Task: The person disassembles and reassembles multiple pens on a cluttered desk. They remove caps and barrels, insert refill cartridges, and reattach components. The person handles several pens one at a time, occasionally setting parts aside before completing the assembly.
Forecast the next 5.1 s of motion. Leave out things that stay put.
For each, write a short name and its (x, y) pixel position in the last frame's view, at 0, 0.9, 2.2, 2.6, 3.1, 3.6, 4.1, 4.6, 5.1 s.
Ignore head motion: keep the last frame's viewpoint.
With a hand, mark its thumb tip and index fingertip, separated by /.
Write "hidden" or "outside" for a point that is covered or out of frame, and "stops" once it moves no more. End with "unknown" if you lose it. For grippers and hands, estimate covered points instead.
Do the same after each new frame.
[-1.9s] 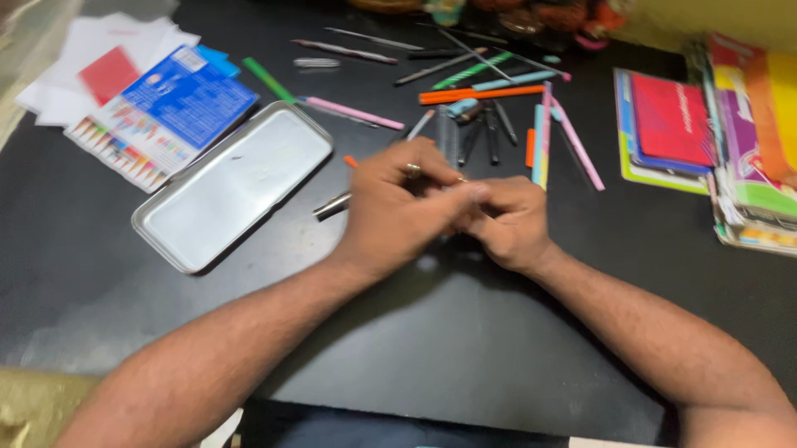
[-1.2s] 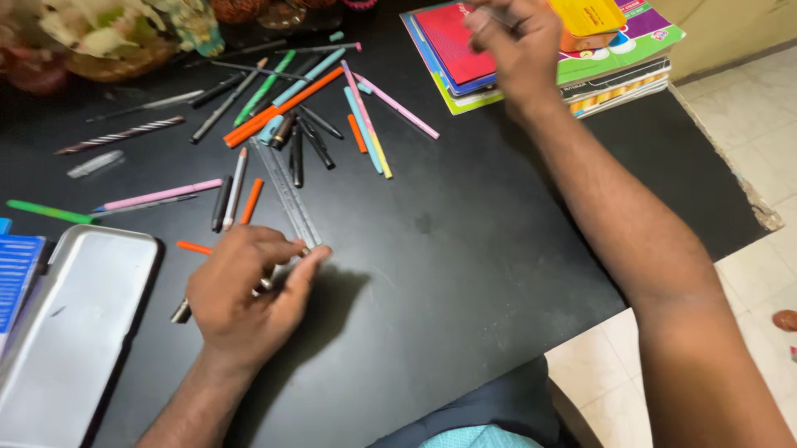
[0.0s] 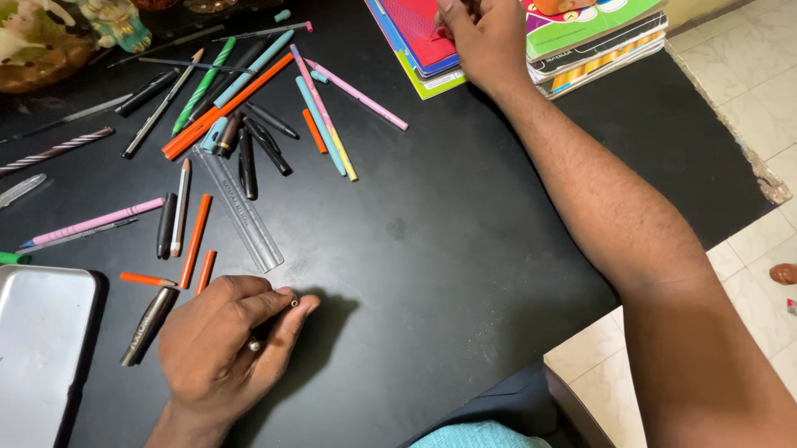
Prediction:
metallic pen barrel: (268, 330) (276, 326) (284, 323) (283, 303) (339, 336) (323, 320) (311, 288) (298, 290) (302, 283)
silver pen refill: hidden (445, 3) outside (460, 3) (358, 189) (350, 177) (336, 176) (352, 196) (355, 188)
left hand: (314, 298)/(278, 299) (317, 300)/(280, 302) (320, 303)/(290, 304) (301, 298)/(293, 284) (328, 326)/(331, 308) (311, 307)/(315, 297) (291, 285)/(296, 273) (278, 284)/(290, 269) (288, 287)/(290, 274)
right hand: outside/(445, 19) (429, 12)/(440, 24) outside/(439, 13) (426, 16)/(427, 24) (353, 203)/(314, 207) (341, 200)/(332, 194) (345, 205)/(330, 207) (351, 199)/(325, 205) (341, 219)/(332, 205)

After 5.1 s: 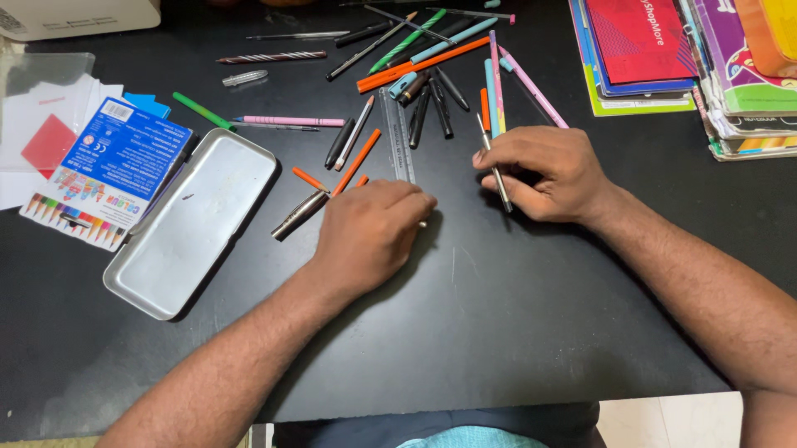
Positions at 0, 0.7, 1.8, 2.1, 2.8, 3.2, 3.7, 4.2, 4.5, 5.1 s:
metallic pen barrel: (422, 224) hidden (316, 250) stops
silver pen refill: (494, 164) (465, 178) (458, 187) stops
dark brown pen grip section: (413, 87) (413, 87) (439, 209) (448, 251) (447, 232) (433, 219) (430, 223) (424, 225) stops
small gold pen tip cone: hidden (467, 229) (517, 130) (505, 125) (494, 135) (468, 214) (488, 220) (487, 211) (482, 216) (470, 225)
left hand: (421, 216)/(430, 205) (428, 217)/(440, 193) (410, 90)/(405, 89) (451, 231)/(450, 214) (434, 243)/(448, 223) (415, 226)/(429, 207) (410, 228)/(427, 209) (407, 228)/(422, 216) stops
right hand: (483, 180)/(483, 164) (482, 207)/(467, 186) (505, 135)/(505, 126) (508, 129)/(513, 119) (503, 137)/(500, 125) (477, 211)/(474, 202) (489, 211)/(486, 207) (489, 208)/(484, 199) (485, 210)/(481, 203) (477, 221)/(475, 215)

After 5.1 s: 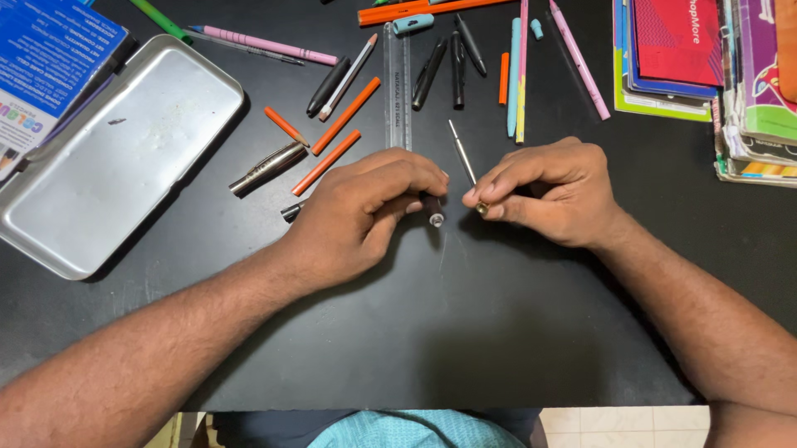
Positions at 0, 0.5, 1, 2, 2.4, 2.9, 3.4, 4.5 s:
silver pen refill: (463, 157) (463, 157) (463, 157) (463, 157) (463, 157) (463, 157) (465, 159) (531, 155)
small gold pen tip cone: (482, 208) (478, 210) (481, 197) (470, 206) (468, 203) (484, 163) (499, 127) (499, 127)
left hand: (411, 200)/(440, 193) (410, 205)/(439, 200) (420, 210)/(439, 197) (424, 213)/(434, 196) stops
right hand: (490, 204)/(492, 197) (488, 211)/(492, 200) (491, 202)/(492, 191) (484, 212)/(484, 200) (483, 208)/(483, 197) (489, 159)/(496, 134) (482, 173)/(494, 168) (537, 176)/(548, 158)

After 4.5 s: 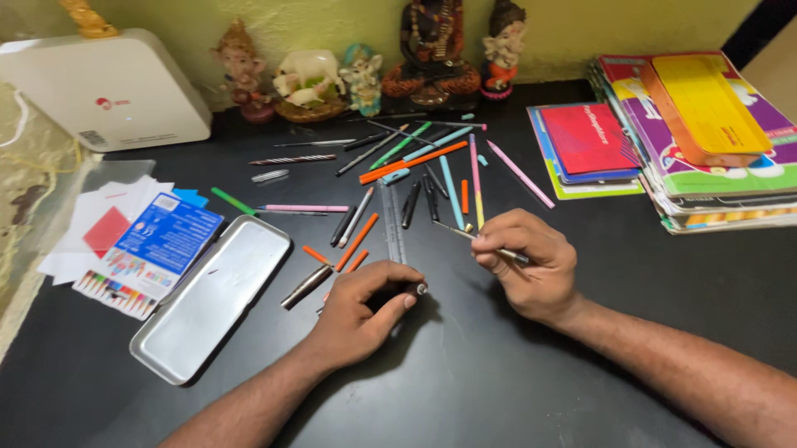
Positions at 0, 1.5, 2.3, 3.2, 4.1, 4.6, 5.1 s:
silver pen refill: (483, 243) (463, 310) (452, 319) (468, 311) (443, 313) (481, 290) (463, 314)
dark brown pen grip section: (412, 289) (409, 302) (410, 302) (411, 306) (415, 300) (411, 307) (414, 312)
left hand: (410, 299)/(420, 280) (418, 318)/(414, 304) (420, 318)/(415, 303) (420, 322)/(418, 309) (424, 317)/(420, 304) (418, 322)/(413, 310) (424, 323)/(418, 313)
right hand: (476, 255)/(477, 242) (453, 306)/(461, 306) (442, 319)/(449, 316) (456, 306)/(466, 307) (441, 310)/(441, 310) (472, 293)/(472, 288) (450, 321)/(460, 313)

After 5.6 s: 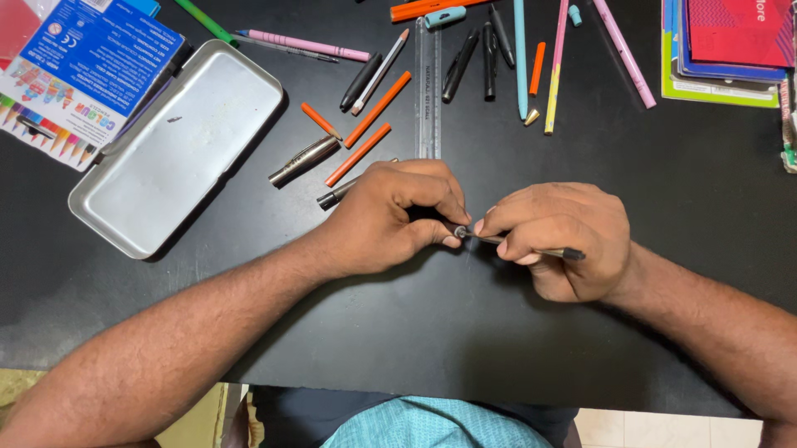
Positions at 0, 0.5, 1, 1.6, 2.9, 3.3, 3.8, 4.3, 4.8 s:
silver pen refill: (526, 245) (525, 221) (502, 236) (534, 223) (510, 198) (493, 223) (535, 217) (550, 199) (563, 180)
dark brown pen grip section: (452, 228) (447, 221) (443, 215) (445, 218) (441, 198) (437, 204) (446, 201) (441, 194) (445, 178)
left hand: (459, 241)/(458, 227) (452, 236)/(450, 226) (448, 236)/(450, 218) (446, 235)/(444, 218) (447, 220)/(450, 203) (448, 224)/(447, 206) (455, 223)/(455, 207) (456, 216)/(454, 198) (456, 201)/(459, 181)
right hand: (502, 242)/(511, 239) (513, 219)/(510, 224) (484, 236)/(491, 233) (525, 219)/(523, 222) (490, 205)/(489, 204) (478, 231)/(485, 229) (523, 222)/(525, 216) (546, 205)/(545, 195) (559, 196)/(555, 176)

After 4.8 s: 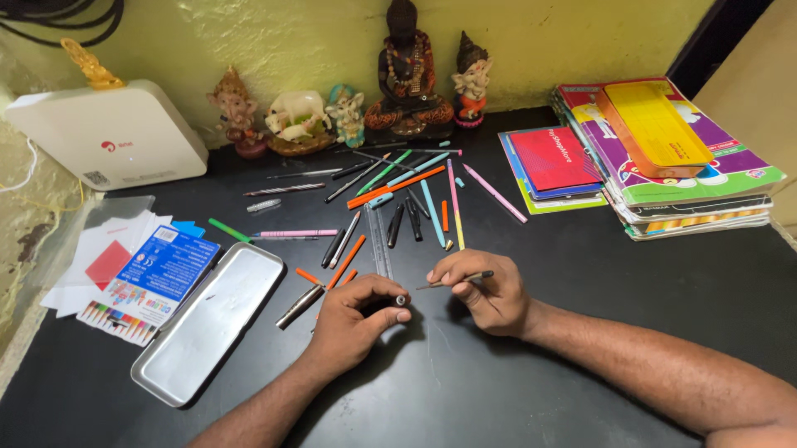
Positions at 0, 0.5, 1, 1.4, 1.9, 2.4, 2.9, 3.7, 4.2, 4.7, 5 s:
silver pen refill: (456, 280) (464, 269) (465, 273) (464, 274) (459, 280) (504, 218) (458, 230) (437, 244) (427, 266) (424, 254) (421, 254)
dark brown pen grip section: (392, 300) (384, 287) (383, 279) (386, 278) (389, 299) (380, 284) (391, 290) stops
small gold pen tip cone: (448, 245) (448, 245) (448, 245) (448, 245) (448, 245) (448, 245) hidden hidden hidden (431, 274) (431, 275)
left hand: (404, 315)/(403, 300) (393, 300)/(394, 281) (374, 282)/(381, 264) (389, 288)/(388, 271) (390, 304)/(393, 288) (388, 292)/(389, 274) (397, 300)/(396, 283) stops
right hand: (455, 290)/(452, 279) (464, 276)/(459, 266) (464, 281)/(462, 266) (460, 282)/(461, 270) (455, 287)/(455, 275) (490, 224)/(489, 217) (460, 242)/(450, 235) (442, 266)/(438, 260) (439, 285)/(423, 279) (436, 282)/(432, 271) (434, 280)/(435, 272)

